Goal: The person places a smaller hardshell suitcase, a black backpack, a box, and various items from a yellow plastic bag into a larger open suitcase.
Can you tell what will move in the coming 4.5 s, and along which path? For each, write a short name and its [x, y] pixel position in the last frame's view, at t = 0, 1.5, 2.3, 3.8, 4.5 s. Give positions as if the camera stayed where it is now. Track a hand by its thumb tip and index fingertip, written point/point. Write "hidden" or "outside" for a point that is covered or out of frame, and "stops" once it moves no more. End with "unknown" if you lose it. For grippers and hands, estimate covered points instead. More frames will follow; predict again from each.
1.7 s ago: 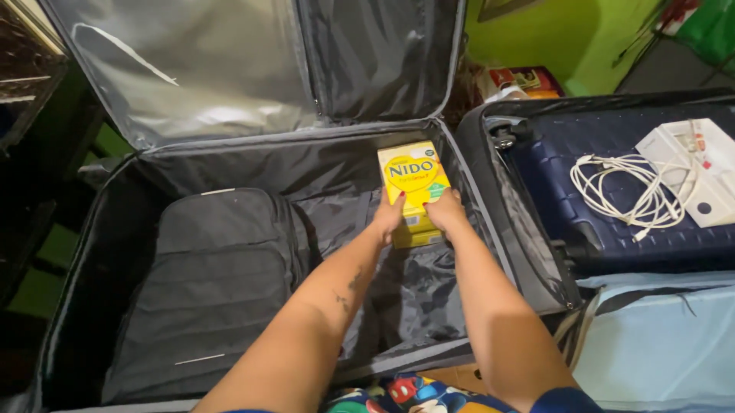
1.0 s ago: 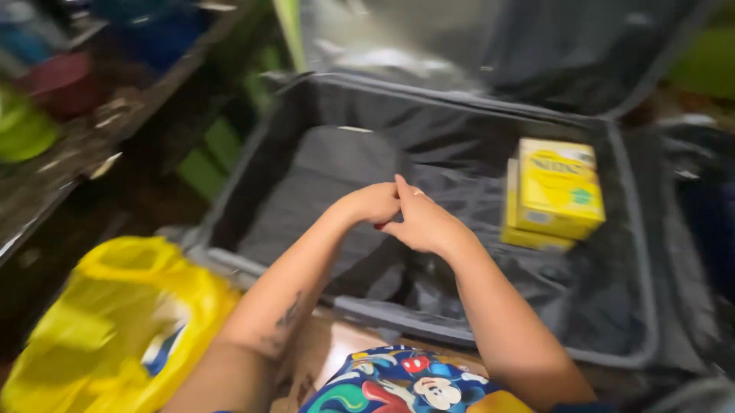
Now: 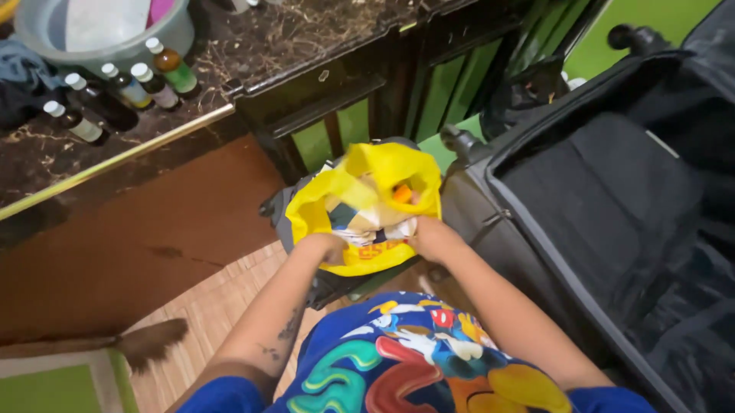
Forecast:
left hand: [343, 265]/[348, 250] [367, 251]/[375, 246] [396, 218]/[388, 208] [366, 238]/[388, 217] [364, 210]/[368, 189]
right hand: [408, 242]/[411, 222] [411, 233]/[429, 162] [412, 225]/[417, 159] [411, 253]/[406, 194] [420, 259]/[411, 193]

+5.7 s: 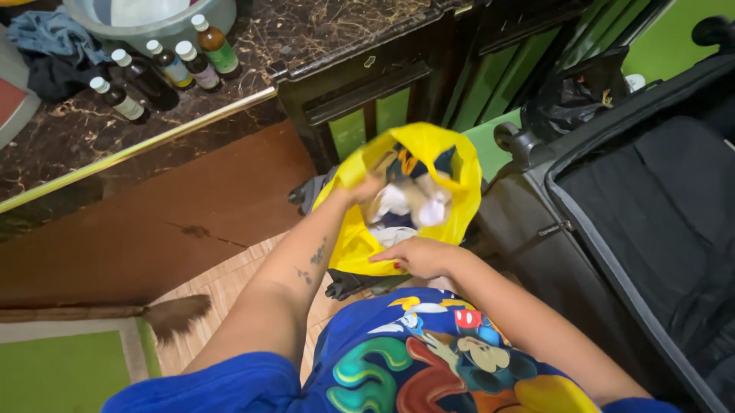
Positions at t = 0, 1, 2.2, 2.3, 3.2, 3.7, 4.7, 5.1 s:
yellow plastic bag: [400, 201] [391, 205] [392, 200] [392, 199] [411, 237] [530, 351] outside hidden
left hand: [398, 158]/[396, 155] [381, 224]/[397, 185] [436, 139]/[429, 144] [441, 130]/[433, 146] [389, 156]/[396, 159] [480, 281]/[508, 289] outside outside
right hand: [400, 266]/[371, 263] [431, 220]/[417, 185] [414, 227]/[467, 171] [404, 238]/[462, 170] [447, 201]/[459, 167] [574, 296]/[580, 288] outside outside

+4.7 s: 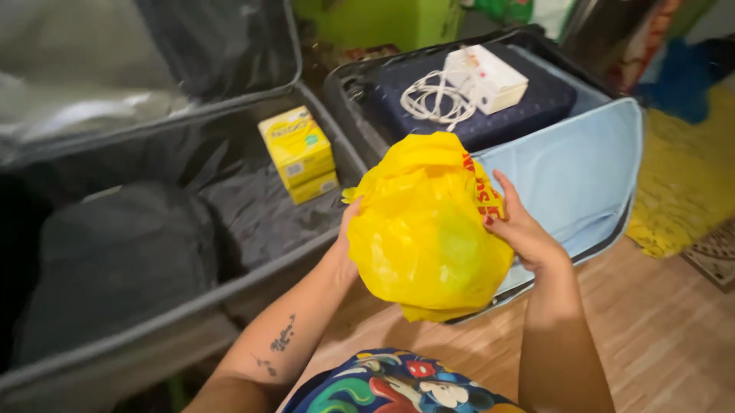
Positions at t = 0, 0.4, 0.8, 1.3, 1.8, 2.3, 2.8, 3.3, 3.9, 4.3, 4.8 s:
yellow plastic bag: [428, 227] [468, 149] [560, 89] outside [543, 22] [550, 24] hidden hidden hidden hidden hidden
left hand: [375, 191]/[405, 185] [405, 124]/[438, 122] [487, 57]/[511, 62] [549, 60]/[520, 58] [482, 113]/[473, 110] [442, 136]/[441, 131] [338, 222]/[337, 208] outside outside outside outside
right hand: [478, 223]/[486, 174] [538, 177]/[515, 166] [567, 142]/[575, 120] [600, 54]/[621, 34] [555, 47]/[563, 34] [481, 122]/[509, 107] [345, 234]/[339, 186] outside outside outside outside

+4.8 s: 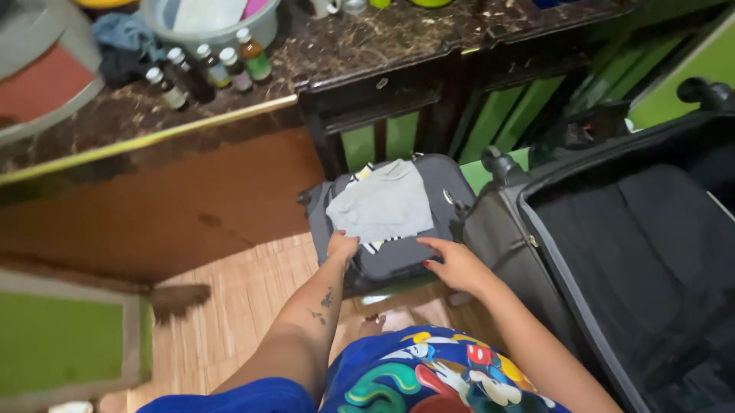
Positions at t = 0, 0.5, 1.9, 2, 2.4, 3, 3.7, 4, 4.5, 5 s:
light grey garment: [381, 204] [376, 196] [522, 174] [524, 172] [547, 168] [512, 218] [485, 180] [436, 216] [418, 233] [437, 185]
yellow, black and white striped garment: [374, 244] [363, 232] [472, 217] [494, 206] [515, 196] [450, 193] [458, 159] [403, 247] [366, 222] [434, 261]
left hand: [361, 235]/[346, 230] [348, 203]/[328, 178] [489, 222]/[502, 160] [500, 230]/[514, 154] [502, 261]/[544, 186] [421, 144]/[466, 148] [482, 194]/[472, 186] [427, 161]/[437, 169] [423, 173]/[424, 165] [409, 177]/[440, 189]
right hand: [426, 265]/[418, 239] [414, 230]/[413, 207] [532, 183]/[494, 170] [544, 183]/[499, 169] [550, 183]/[511, 169] [564, 195]/[542, 177] [457, 218]/[455, 188] [433, 226]/[450, 176] [427, 195]/[431, 181] [479, 150]/[457, 145]

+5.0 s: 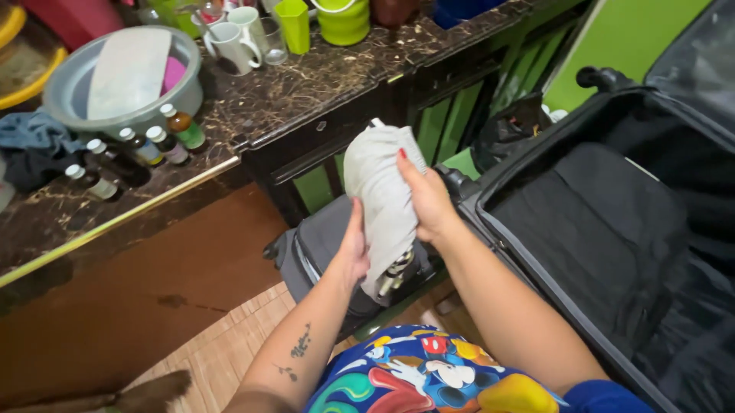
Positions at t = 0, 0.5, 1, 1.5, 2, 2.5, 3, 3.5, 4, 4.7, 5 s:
light grey garment: [382, 201] [389, 221] [340, 233] [308, 233] [355, 240] stops
yellow, black and white striped garment: [396, 271] [414, 263] hidden hidden hidden hidden hidden hidden hidden hidden hidden
black backpack: [597, 235] [597, 235] [597, 235] [597, 235] [597, 235] [582, 240] [570, 237] [560, 237] [600, 249] stops
black tote bag of toys: [509, 132] [509, 132] [509, 132] [509, 132] [509, 132] [509, 132] [509, 132] [509, 132] [509, 132] [521, 115] [517, 112]
left hand: [359, 200]/[393, 206] [353, 214]/[383, 219] [315, 229]/[326, 227] [305, 211]/[299, 196] [325, 223]/[290, 224] [539, 211]/[529, 191] [506, 201]/[498, 178] [507, 199]/[503, 183] [549, 139]/[560, 142] [526, 143]/[522, 136] [540, 127]/[535, 127]
right hand: [400, 158]/[385, 159] [416, 163]/[387, 170] [383, 193]/[382, 181] [377, 238]/[379, 219] [498, 210]/[499, 182] [621, 311]/[635, 338] [610, 304]/[600, 302] [601, 301]/[654, 279] [515, 217]/[559, 174] [508, 212]/[559, 172] [505, 209]/[553, 170]

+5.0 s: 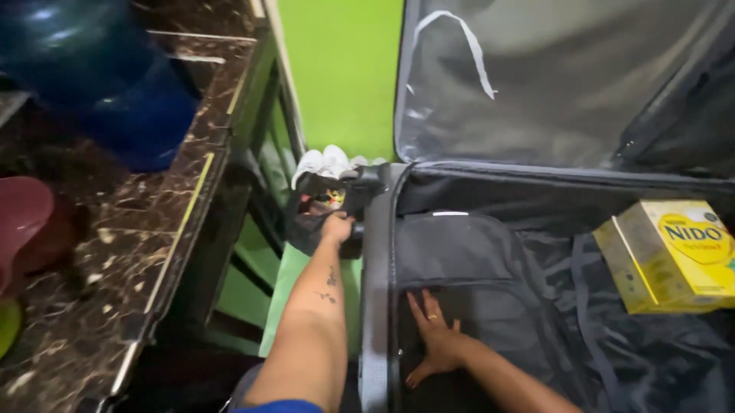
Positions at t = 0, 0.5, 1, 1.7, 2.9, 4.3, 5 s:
black tote bag of toys: [322, 212] [339, 220] [350, 239] [363, 276] outside outside outside
left hand: [353, 216]/[347, 214] [331, 199]/[332, 196] [323, 217]/[309, 205] [335, 231]/[314, 214] unknown
right hand: [412, 389]/[413, 294] [432, 377]/[420, 317] [428, 386]/[435, 293] [443, 375]/[446, 292] [433, 300]/[430, 266] outside outside

